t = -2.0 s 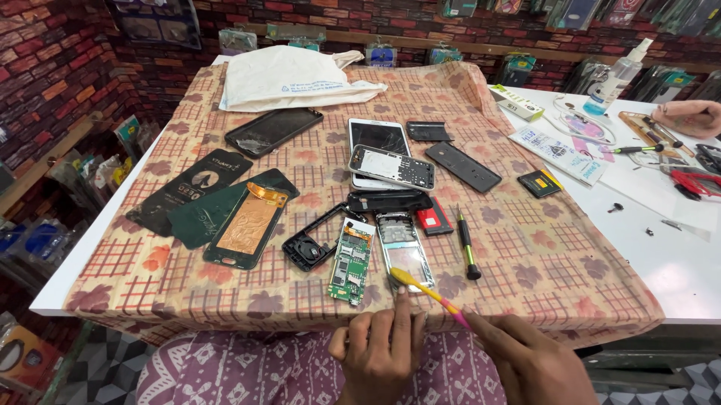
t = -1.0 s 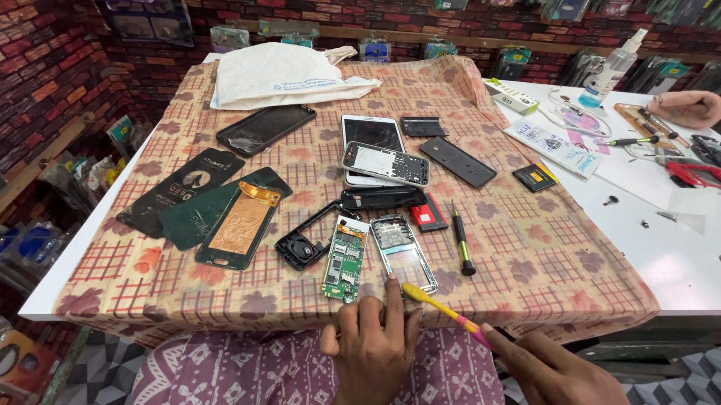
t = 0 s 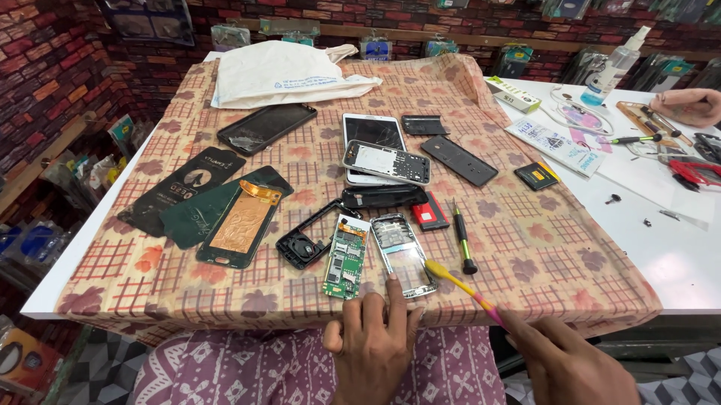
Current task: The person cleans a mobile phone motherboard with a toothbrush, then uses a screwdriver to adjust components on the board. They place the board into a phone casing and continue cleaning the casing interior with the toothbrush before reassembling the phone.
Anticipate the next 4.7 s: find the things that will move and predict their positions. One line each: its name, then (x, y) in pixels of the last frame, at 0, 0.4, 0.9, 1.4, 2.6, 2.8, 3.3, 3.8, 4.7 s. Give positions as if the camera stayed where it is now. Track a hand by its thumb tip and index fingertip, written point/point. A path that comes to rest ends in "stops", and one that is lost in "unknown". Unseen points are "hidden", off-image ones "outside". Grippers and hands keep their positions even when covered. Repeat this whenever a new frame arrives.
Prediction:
yellow and pink toothbrush: (482, 301) (475, 306) (464, 298) (448, 275) (465, 254) (473, 258) (462, 294) (528, 322) (464, 314)
phone front casing with keypad: (403, 255) (403, 255) (404, 257) (405, 260) (408, 267) (411, 277) (421, 290) (462, 321) (389, 267)
left hand: (418, 308)/(392, 282) (418, 307)/(391, 283) (418, 308)/(393, 289) (416, 307)/(393, 289) (401, 298)/(401, 269) (395, 306)/(402, 281) (405, 307)/(406, 288) (398, 320)/(416, 298) (379, 305)/(373, 289)
right hand: (518, 345)/(498, 306) (511, 344)/(490, 305) (502, 340)/(479, 296) (467, 316)/(462, 284) (484, 302)/(487, 279) (490, 305)/(499, 293) (443, 304)/(451, 299) (458, 315)/(475, 327) (501, 329)/(495, 318)

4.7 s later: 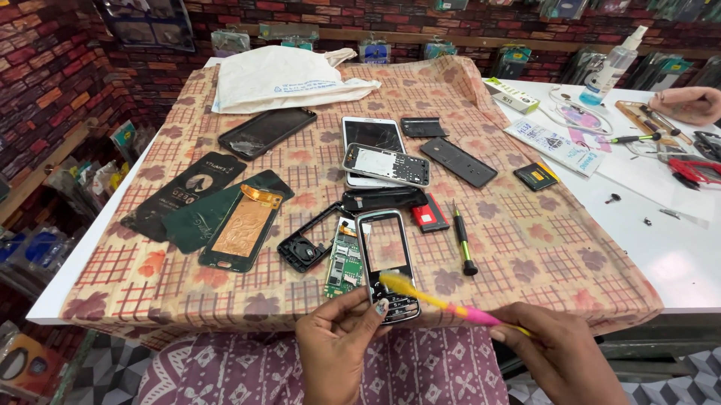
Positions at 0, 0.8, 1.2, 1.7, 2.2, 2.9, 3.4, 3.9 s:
yellow and pink toothbrush: (464, 313) (461, 270) (475, 266) (467, 302) (468, 290) (466, 272) (466, 271) (465, 279)
phone front casing with keypad: (389, 267) (411, 279) (401, 272) (401, 274) (413, 281) (426, 283) (427, 285) (419, 288)
left hand: (379, 305)/(373, 289) (397, 318)/(395, 303) (390, 310)/(387, 295) (387, 314)/(384, 296) (395, 320)/(392, 305) (410, 321)/(408, 306) (410, 326)/(409, 306) (404, 321)/(406, 310)
right hand: (501, 328)/(494, 316) (491, 299)/(480, 268) (510, 297)/(505, 270) (498, 312)/(466, 299) (495, 307)/(465, 286) (455, 314)/(448, 310) (456, 315)/(447, 311) (450, 317)/(444, 309)

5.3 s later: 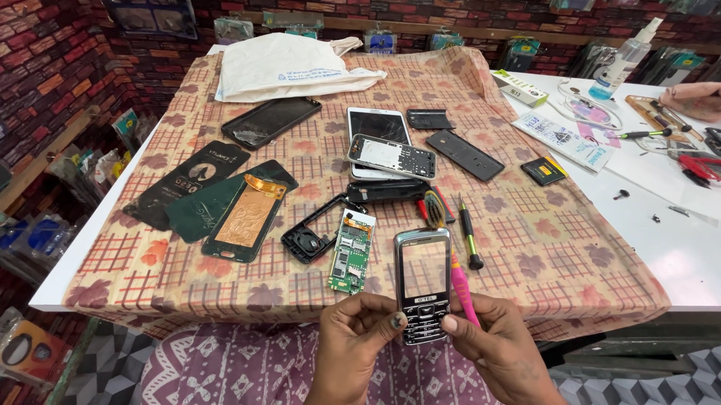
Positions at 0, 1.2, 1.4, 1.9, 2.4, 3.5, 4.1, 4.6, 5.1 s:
yellow and pink toothbrush: (457, 277) (474, 266) (475, 267) (467, 274) (459, 278) (505, 227) (499, 237) stops
phone front casing with keypad: (425, 287) (436, 280) (436, 282) (428, 287) (419, 290) (380, 277) (409, 286) (379, 280) (420, 351)
left hand: (404, 316)/(399, 311) (413, 330)/(409, 304) (415, 329)/(410, 299) (410, 320)/(402, 301) (409, 321)/(405, 302) (368, 309)/(364, 294) (400, 319)/(394, 310) (368, 314)/(363, 302) (392, 362)/(399, 346)
right hand: (448, 320)/(446, 319) (459, 312)/(450, 307) (460, 313)/(452, 311) (452, 320)/(449, 313) (447, 324)/(438, 316) (524, 250)/(526, 238) (482, 299)/(477, 278) (439, 321)/(431, 297) (485, 316)/(470, 277)

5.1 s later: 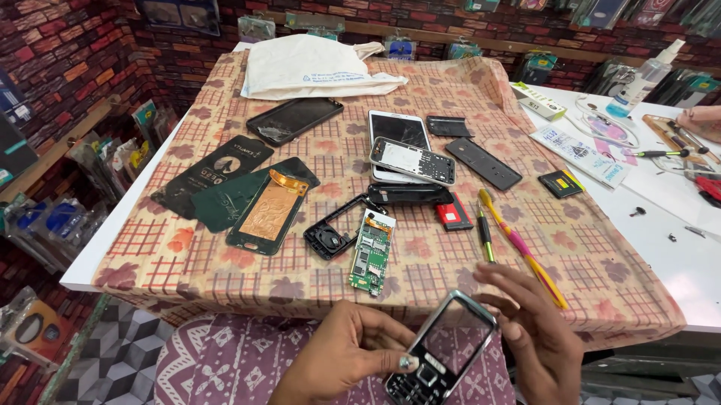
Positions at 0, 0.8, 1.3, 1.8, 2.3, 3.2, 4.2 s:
phone front casing with keypad: (440, 351) (452, 385) (469, 355) (438, 307) (436, 282) (436, 265) (436, 265)
left hand: (412, 360)/(418, 345) (406, 387)/(421, 370) (417, 360)/(422, 347) (381, 308)/(382, 292) (410, 325)/(415, 306) (445, 322)/(423, 300) (371, 279)/(348, 277)
right hand: (506, 321)/(492, 282) (508, 350)/(465, 323) (459, 371)/(458, 348) (452, 311)/(454, 296) (460, 310)/(449, 279) (439, 333)/(460, 262) (458, 284)/(454, 260)

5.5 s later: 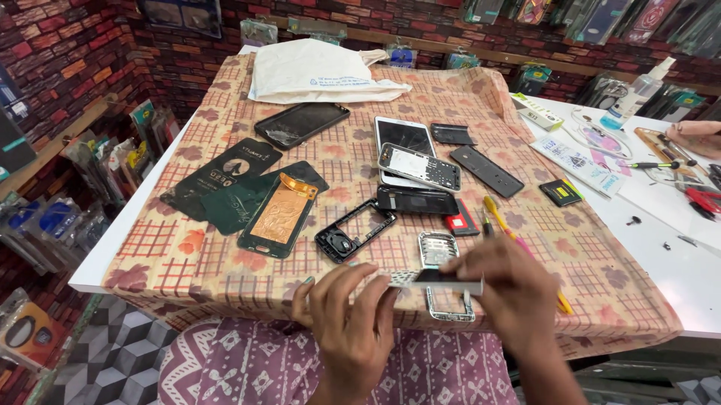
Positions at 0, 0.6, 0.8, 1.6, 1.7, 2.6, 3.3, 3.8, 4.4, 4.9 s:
yellow and pink toothbrush: (523, 247) (523, 247) (523, 247) (523, 247) (523, 247) (449, 328) (462, 304) (477, 310) (469, 330) (460, 342)
green phone motherboard with screen: (426, 280) (449, 328) (457, 321) (418, 300) (410, 293) (400, 284) (405, 290) (384, 274) (378, 274) (375, 270)
left hand: (397, 292)/(385, 282) (404, 311)/(402, 303) (422, 320)/(420, 286) (410, 304)/(427, 284) (397, 298)/(416, 279) (381, 291)/(405, 271) (383, 292)/(410, 275) (364, 280)/(389, 260) (355, 278)/(381, 257) (353, 278)/(377, 255)
right hand: (466, 280)/(464, 272) (452, 358)/(460, 363) (474, 354)/(477, 361) (471, 318)/(472, 313) (515, 283)/(519, 276) (477, 349)/(465, 318) (485, 330)/(479, 296) (505, 335)/(492, 299) (503, 346)/(478, 319) (507, 352)/(478, 326)

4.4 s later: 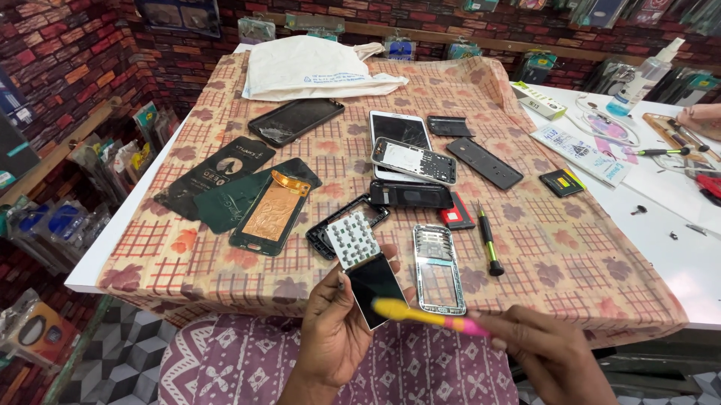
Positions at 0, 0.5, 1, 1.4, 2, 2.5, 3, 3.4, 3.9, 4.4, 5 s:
yellow and pink toothbrush: (464, 325) (453, 337) (544, 245) (526, 244) stops
green phone motherboard with screen: (367, 270) (364, 266) (369, 274) (401, 289) (457, 368) (442, 334) (433, 328) (444, 311) (431, 312) (433, 312) (485, 270)
left hand: (344, 274)/(371, 252) (342, 274)/(367, 250) (350, 281)/(374, 257) (386, 292)/(413, 273) (447, 366)/(453, 378) (434, 336)/(450, 322) (439, 331)/(430, 299) (425, 321)/(418, 302) (413, 319)/(409, 301) (423, 324)/(418, 305) (433, 314)/(424, 298)
right hand: (499, 341)/(473, 313) (502, 348)/(472, 321) (561, 276)/(559, 253) (542, 272)/(546, 255) (468, 372)/(466, 318) (474, 349)/(503, 306) (433, 361)/(451, 344) (461, 345)/(473, 324) (463, 346)/(479, 310) (443, 362)/(435, 344) (510, 286)/(525, 271)

